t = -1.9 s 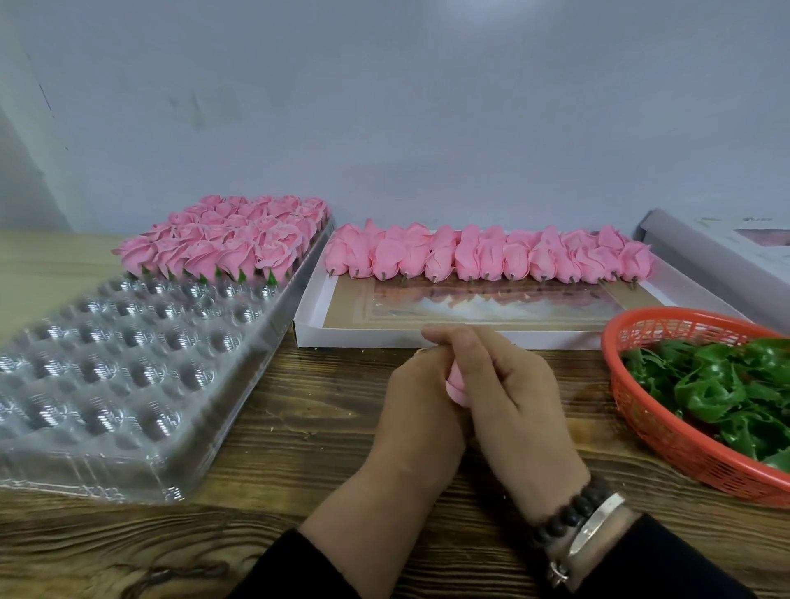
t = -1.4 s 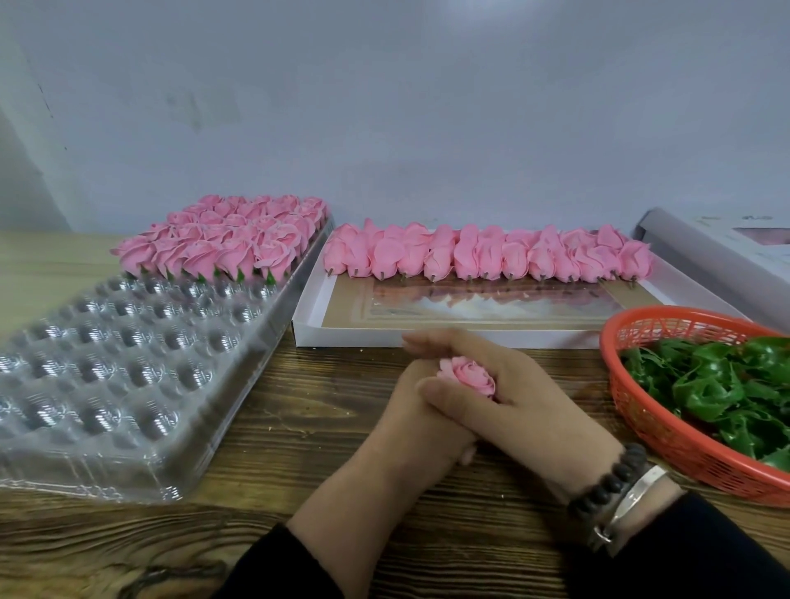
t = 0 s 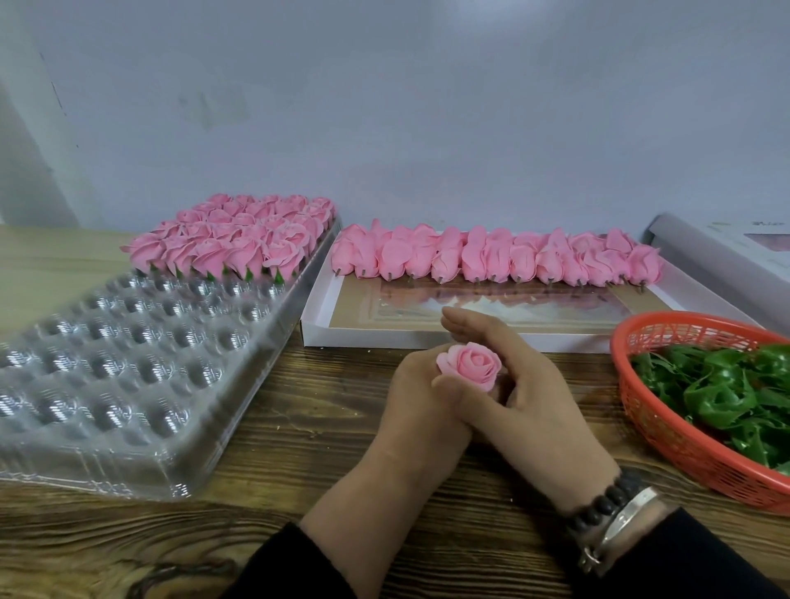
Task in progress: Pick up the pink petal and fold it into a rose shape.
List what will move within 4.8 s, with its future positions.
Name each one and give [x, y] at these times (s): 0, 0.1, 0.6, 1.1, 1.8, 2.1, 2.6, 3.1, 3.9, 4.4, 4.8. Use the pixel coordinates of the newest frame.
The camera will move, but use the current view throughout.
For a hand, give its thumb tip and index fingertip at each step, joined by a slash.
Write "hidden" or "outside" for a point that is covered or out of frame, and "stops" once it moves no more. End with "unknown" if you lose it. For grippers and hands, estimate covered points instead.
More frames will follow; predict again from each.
pink rose with green base: [469, 368] [483, 370] [488, 397] [463, 364] [485, 396] [466, 369] [485, 382] [464, 370] [474, 385] [477, 400] [486, 389]
left hand: [502, 379]/[503, 397] [502, 374]/[513, 387] [514, 436]/[523, 479] [495, 368]/[487, 388] [516, 446]/[515, 473] [503, 387]/[505, 387] [496, 390]/[523, 381] [495, 380]/[505, 389] [503, 397]/[510, 418] [501, 368]/[521, 390] [514, 407]/[532, 407]
right hand: [438, 392]/[435, 307] [450, 374]/[441, 304] [421, 384]/[389, 380] [444, 392]/[429, 316] [422, 391]/[391, 375] [430, 409]/[429, 314] [440, 363]/[408, 357] [445, 389]/[430, 323] [425, 399]/[410, 332] [466, 342]/[425, 349] [435, 372]/[397, 375]

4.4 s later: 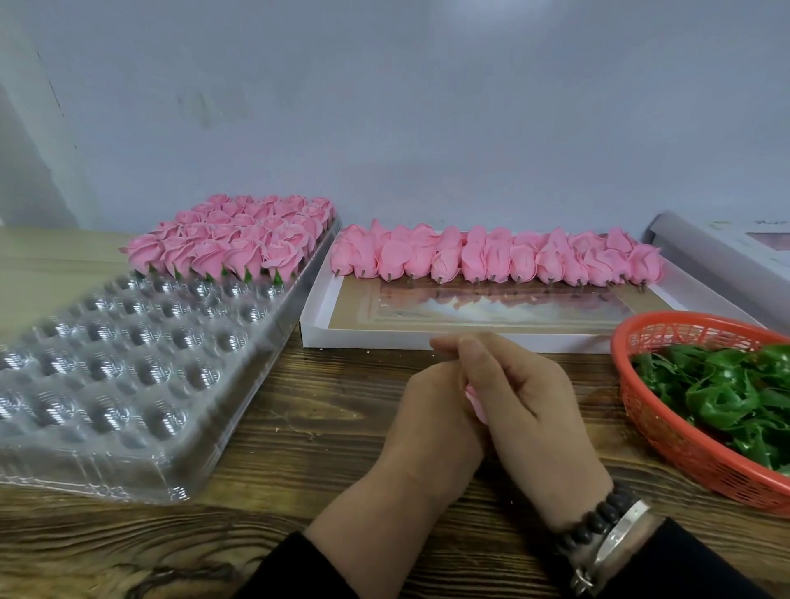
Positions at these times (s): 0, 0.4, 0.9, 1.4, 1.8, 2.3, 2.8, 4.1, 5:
pink rose with green base: [476, 401] [485, 391] [485, 399] [458, 374] [475, 380] [476, 389] [471, 378] [477, 376] [485, 381]
left hand: [501, 368]/[521, 390] [513, 409]/[532, 409] [498, 414]/[515, 386] [499, 367]/[505, 379] [474, 381]/[506, 368] [511, 374]/[526, 395] [494, 380]/[507, 390] [512, 382]/[527, 391] [517, 391]/[530, 404]
right hand: [464, 343]/[424, 350] [434, 373]/[396, 377] [431, 386]/[395, 351] [477, 346]/[436, 317] [440, 366]/[406, 346] [484, 341]/[422, 349] [431, 388]/[412, 333] [450, 390]/[428, 321] [432, 410]/[418, 337]

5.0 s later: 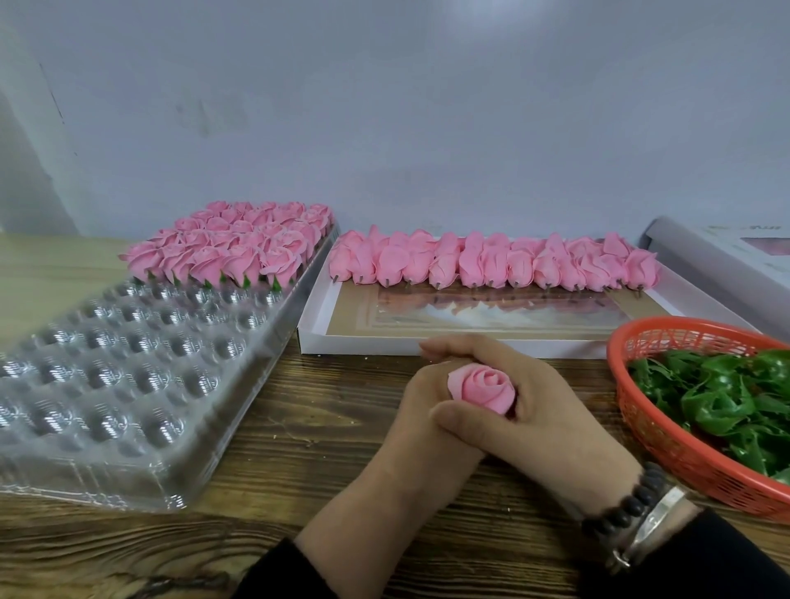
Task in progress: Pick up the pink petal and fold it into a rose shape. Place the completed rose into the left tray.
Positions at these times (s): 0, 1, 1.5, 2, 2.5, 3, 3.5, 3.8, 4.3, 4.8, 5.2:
pink rose with green base: [481, 389] [474, 387] [394, 351] [413, 359] [425, 356] [442, 351] [438, 352] [435, 345] [134, 203] [106, 262] [123, 271]
left hand: [513, 398]/[526, 411] [503, 388]/[509, 403] [448, 339]/[450, 336] [493, 344]/[466, 322] [486, 348]/[469, 317] [492, 365]/[443, 302] [482, 363]/[471, 334] [478, 354]/[471, 332] [179, 206]/[163, 179] [130, 276]/[109, 265] [139, 288]/[121, 285]
right hand: [428, 418]/[415, 345] [431, 412]/[417, 321] [451, 385]/[446, 340] [434, 398]/[437, 366] [434, 392]/[447, 365] [436, 391]/[465, 360] [446, 388]/[463, 350] [438, 379]/[470, 350] [427, 388]/[428, 367] [429, 395]/[425, 358] [428, 399]/[421, 358]

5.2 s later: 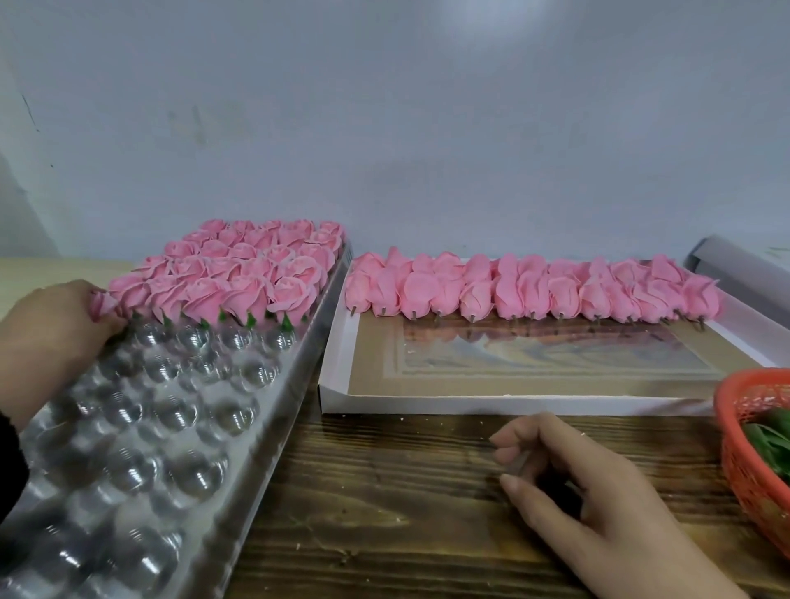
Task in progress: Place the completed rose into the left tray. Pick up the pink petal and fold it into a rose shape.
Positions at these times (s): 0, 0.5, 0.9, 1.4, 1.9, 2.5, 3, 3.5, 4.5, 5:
pink rose bud: [358, 294] [358, 294] [358, 294] [358, 294] [365, 298] [373, 304] [369, 326] [365, 278] [562, 443] [547, 478]
left hand: [122, 323]/[100, 321] [151, 314]/[120, 325] [161, 284]/[113, 244] [353, 285]/[360, 288] [350, 290]/[342, 295] [353, 313]/[348, 313] [383, 318]/[342, 330] [377, 283]/[349, 311] [592, 499]/[542, 420] [586, 502]/[605, 514]
right hand: [493, 484]/[489, 437] [495, 491]/[482, 434] [496, 487]/[490, 469] [500, 482]/[502, 474] [507, 484]/[496, 448] [497, 475]/[510, 477] [498, 476]/[494, 468] [500, 474]/[500, 471] [532, 438]/[546, 432] [553, 464]/[541, 443]

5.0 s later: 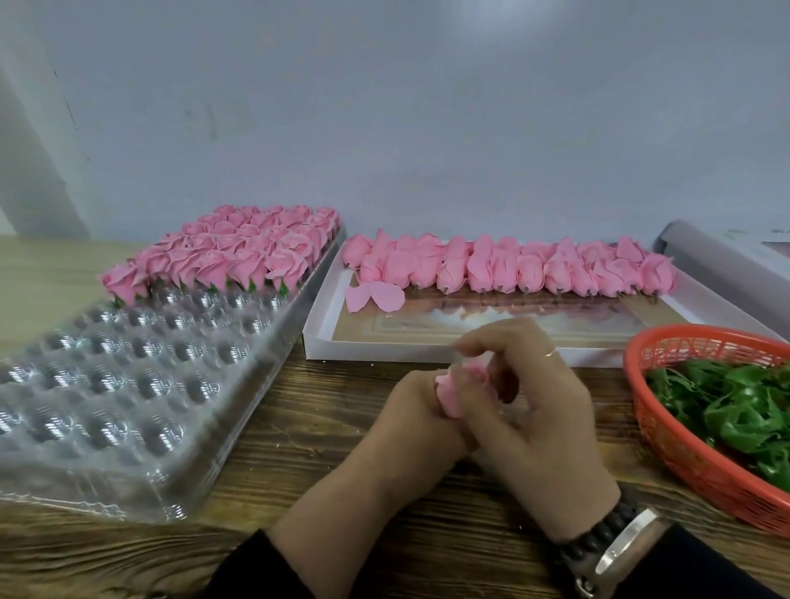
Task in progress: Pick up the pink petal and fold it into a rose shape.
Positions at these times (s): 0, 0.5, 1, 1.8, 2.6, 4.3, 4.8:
pink rose bud: [462, 387] [413, 352] [420, 368] [407, 366] [471, 416] [486, 387] [488, 380]
left hand: [500, 413]/[508, 417] [487, 345]/[483, 333] [452, 333]/[478, 348] [466, 344]/[452, 358] [502, 438]/[465, 291] unknown
right hand: [455, 365]/[448, 351] [422, 400]/[445, 359] [409, 396]/[415, 369] [426, 386]/[422, 388] [456, 446]/[446, 393] [493, 382]/[509, 384] [497, 379]/[500, 375]

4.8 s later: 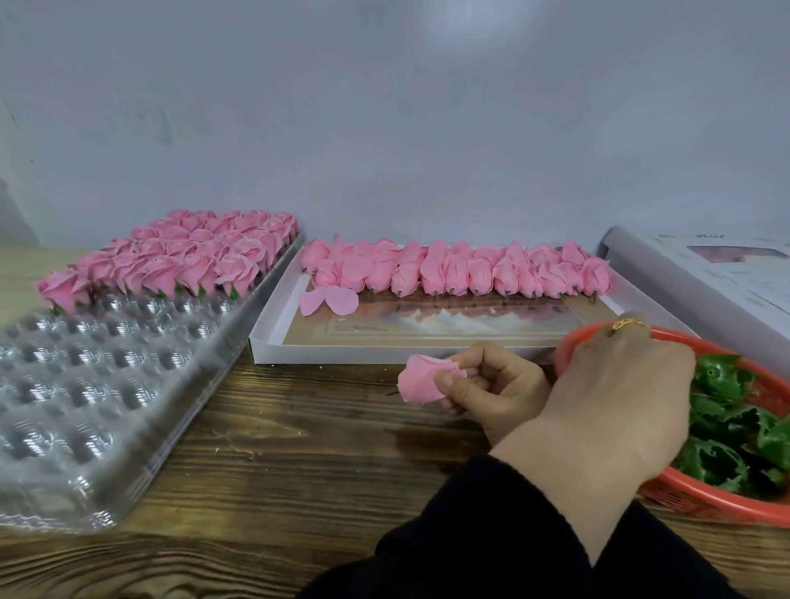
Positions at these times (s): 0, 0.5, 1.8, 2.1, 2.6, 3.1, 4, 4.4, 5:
pink rose bud: [428, 379] [467, 370] [420, 378] [424, 377] [425, 378] [418, 386] [350, 371] [360, 371] [362, 369]
green plastic calyx: hidden [432, 355] [389, 379] [389, 381] [392, 378] [387, 391] [388, 401] [397, 396] [396, 399]
right hand: [436, 378]/[439, 374] [435, 369]/[443, 370] [420, 383]/[427, 381] [420, 382]/[424, 366] [422, 384]/[421, 377] [410, 392]/[412, 392] [361, 428]/[382, 372] [358, 416]/[375, 394] [365, 420]/[375, 406]

